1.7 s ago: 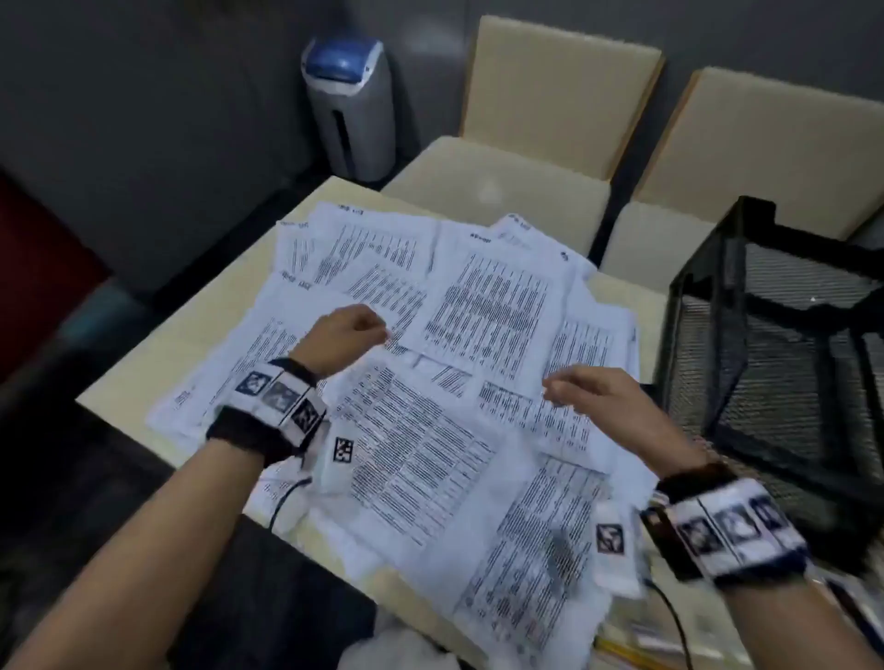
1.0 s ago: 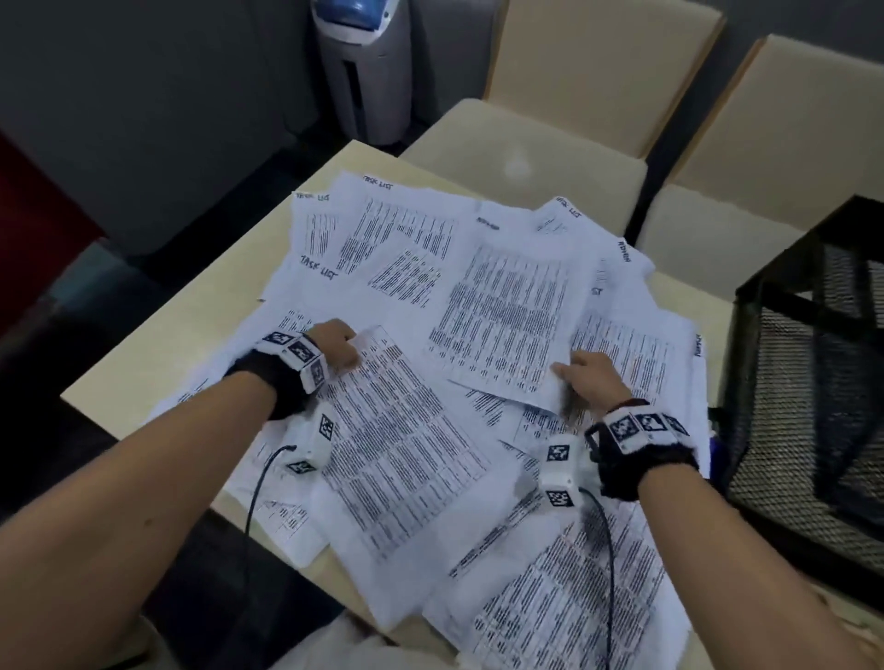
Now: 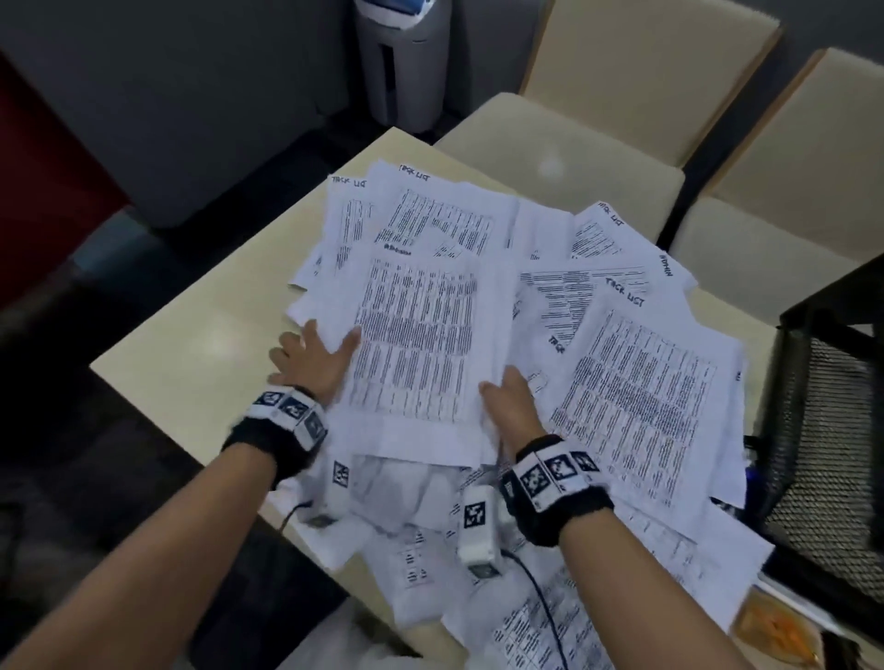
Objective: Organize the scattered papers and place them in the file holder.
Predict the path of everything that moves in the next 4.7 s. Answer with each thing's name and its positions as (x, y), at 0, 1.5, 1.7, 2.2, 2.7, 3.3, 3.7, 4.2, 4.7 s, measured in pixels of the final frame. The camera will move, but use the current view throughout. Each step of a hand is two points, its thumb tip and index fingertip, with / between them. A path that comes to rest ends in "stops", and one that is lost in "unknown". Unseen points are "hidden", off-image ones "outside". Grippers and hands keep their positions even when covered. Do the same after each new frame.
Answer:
stack of printed sheets: (412, 345) (573, 320) (570, 324) outside outside outside stops
stack of printed sheets headed ADMIN: (638, 407) (638, 407) (638, 407) (638, 407) (638, 407) (638, 407) (629, 388) (552, 384) (441, 412)
left hand: (357, 329)/(311, 322) (548, 370)/(509, 301) (513, 353)/(493, 330) outside outside (723, 363)/(696, 311) (540, 408)/(498, 375) (392, 339)/(324, 331) (392, 391)/(360, 368)
right hand: (488, 388)/(496, 366) (619, 370)/(648, 361) (606, 381)/(627, 370) outside outside outside (687, 444)/(715, 436) (632, 425)/(629, 421) (512, 436)/(554, 389)

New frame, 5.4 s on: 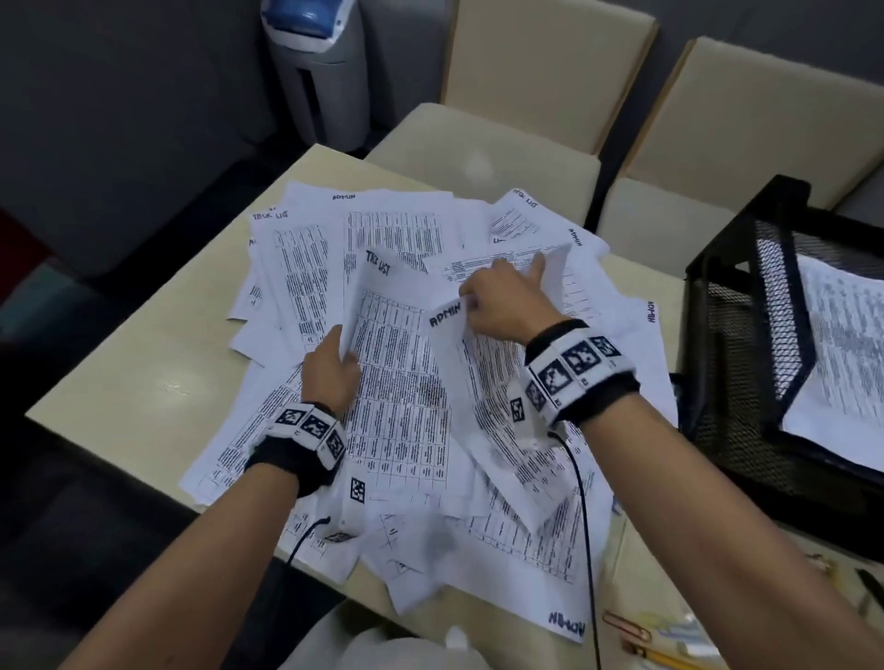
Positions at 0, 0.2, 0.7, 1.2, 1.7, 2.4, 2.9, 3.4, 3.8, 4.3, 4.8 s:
stack of printed sheets headed ADMIN: (401, 390) (434, 378) (469, 424) (529, 462) (685, 212) (589, 286) (880, 284) (803, 358) (835, 388) stops
stack of printed sheets headed TASK LIST and ADMIN: (394, 238) (394, 238) (394, 238) (394, 238) (394, 238) (394, 238) (394, 238) (394, 238) (394, 238) (427, 266) (395, 298)
left hand: (350, 349)/(348, 336) (376, 331)/(360, 336) (401, 392)/(404, 383) (494, 417)/(459, 389) (583, 224)/(566, 201) (564, 247)/(555, 254) (845, 309)/(834, 238) (852, 394)/(841, 362) (548, 270)/(532, 284) (370, 310)/(315, 293) (333, 239)/(305, 288)
right hand: (480, 309)/(479, 320) (462, 252)/(457, 266) (572, 376)/(605, 360) (617, 439)/(611, 416) (813, 267)/(877, 246) (682, 337)/(694, 328) outside outside (690, 253)/(686, 256) (506, 319)/(557, 306) (435, 304)/(473, 286)

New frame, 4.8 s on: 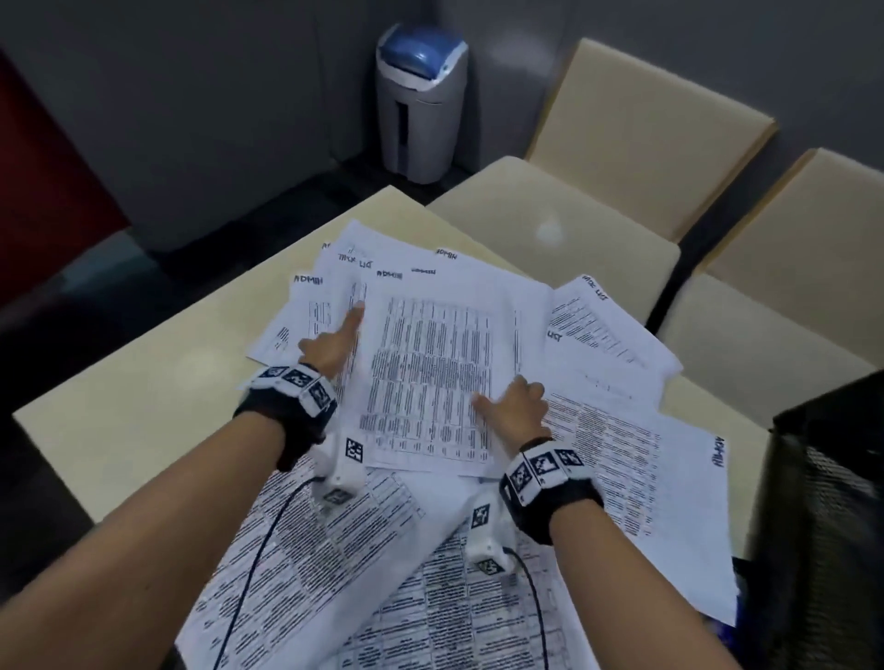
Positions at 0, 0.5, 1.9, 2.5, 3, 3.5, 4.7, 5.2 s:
stack of printed sheets headed TASK LIST and ADMIN: (428, 376) (414, 275) (420, 484) (398, 443) (424, 460) (378, 402) (412, 453) (464, 525)
left hand: (377, 301)/(337, 338) (360, 260)/(359, 275) (382, 482)/(331, 436) (358, 362)/(357, 404) (405, 404)/(361, 431) (312, 362)/(308, 364) (334, 370)/(331, 386) (369, 413)/(355, 397)
right hand: (470, 394)/(517, 379) (420, 504)/(471, 485) (572, 373)/(578, 368) (448, 506)/(441, 506) (356, 579)/(357, 573) (498, 578)/(497, 571) (467, 432)/(500, 428) (544, 495)/(543, 491)

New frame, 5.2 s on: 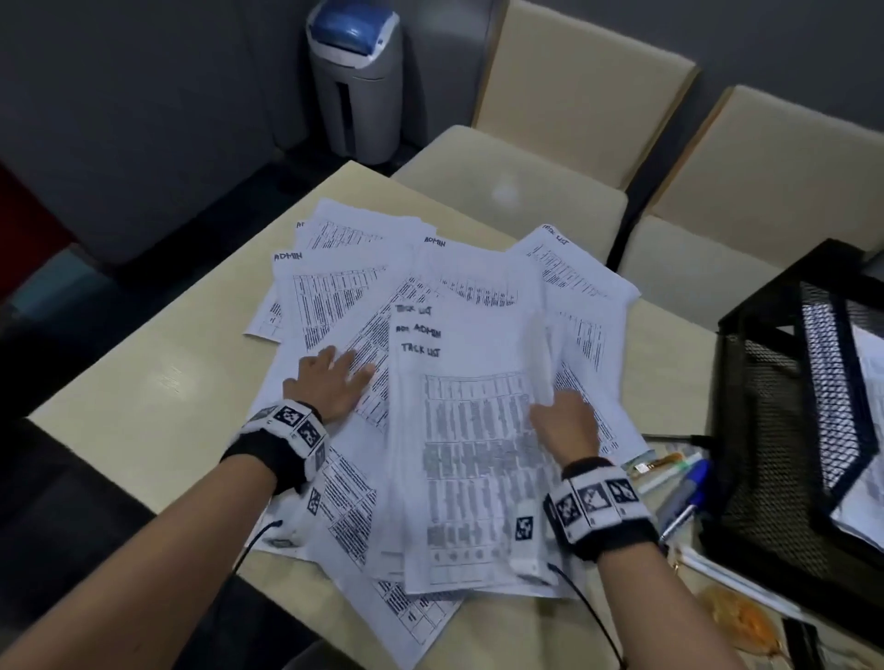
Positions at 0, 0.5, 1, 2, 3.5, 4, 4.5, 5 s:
stack of printed sheets headed TASK LIST and ADMIN: (472, 449) (468, 378) (430, 373) (531, 311) (865, 434) (880, 479) stops
stack of printed sheets headed TASK LIST: hidden hidden hidden hidden (603, 427) (603, 427) (517, 395) (509, 355)
left hand: (373, 364)/(354, 357) (389, 333)/(367, 372) (384, 339)/(343, 378) (481, 262)/(480, 244) outside/(882, 463) (592, 344)/(570, 314) (391, 364)/(344, 313) (420, 370)/(379, 343)
right hand: (537, 410)/(536, 409) (530, 359)/(553, 344) (492, 362)/(492, 336) (597, 323)/(624, 306) outside (800, 350)/(788, 329) (553, 393)/(579, 379) (562, 354)/(558, 357)

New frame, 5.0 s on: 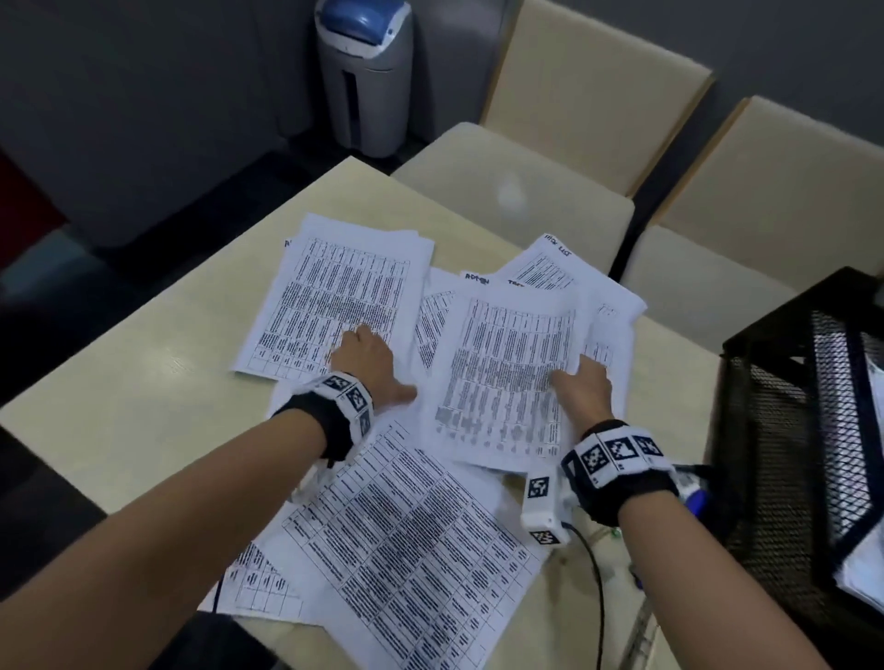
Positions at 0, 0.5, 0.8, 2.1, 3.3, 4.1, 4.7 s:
stack of printed sheets headed TASK LIST: (504, 373) (474, 372) (465, 356) (421, 439) (426, 301) (432, 180) (422, 494)
left hand: (411, 383)/(369, 352) (472, 323)/(465, 356) (408, 338)/(328, 327) (313, 347)/(306, 337) (375, 279)/(342, 319) (360, 136)/(364, 137) (375, 465)/(341, 462)
right hand: (560, 374)/(555, 376) (547, 381)/(561, 380) (584, 359)/(622, 384) (507, 458)/(501, 424) (478, 352)/(483, 356) (458, 427)/(465, 401) (461, 511)/(482, 521)

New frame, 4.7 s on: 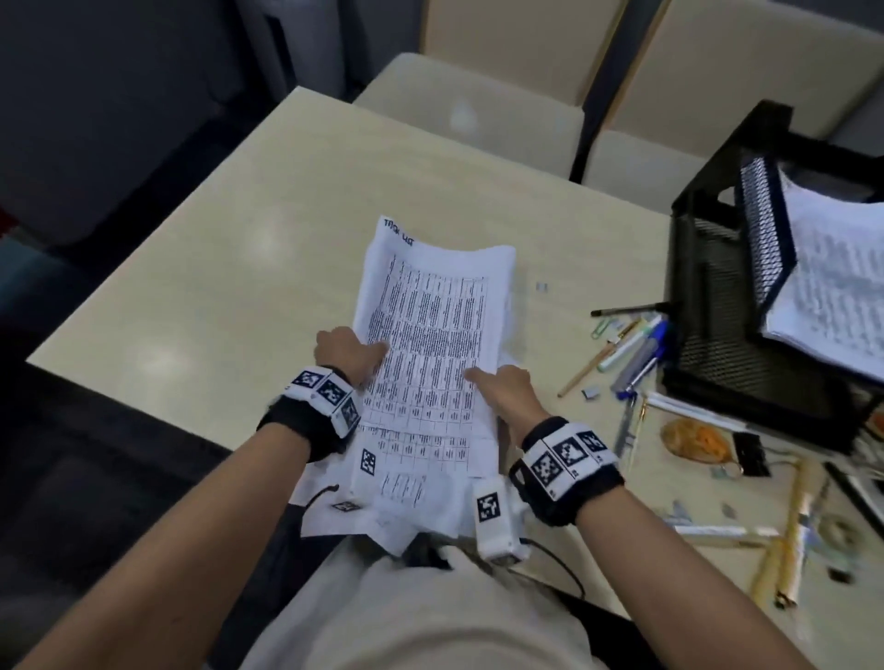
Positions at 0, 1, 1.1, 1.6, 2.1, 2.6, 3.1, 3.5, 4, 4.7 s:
stack of printed sheets headed TASK LIST: (428, 352) (526, 198) (517, 206) (538, 156) (452, 279) (431, 352) (433, 310) (451, 329) (467, 278) (500, 238)
left hand: (383, 345)/(352, 353) (428, 105)/(437, 73) (437, 121)/(440, 119) (458, 143)/(460, 138) (383, 211)/(388, 231) (374, 259)/(396, 295) (363, 167)/(399, 168) (402, 271)/(397, 274) (410, 241)/(402, 227) (429, 159)/(401, 123)
right hand: (464, 366)/(484, 379) (613, 155)/(657, 80) (596, 162)/(581, 169) (630, 206)/(640, 180) outside (607, 184)/(609, 177) (512, 156)/(483, 150) (520, 276)/(510, 278) (528, 271)/(525, 253) (623, 224)/(656, 166)

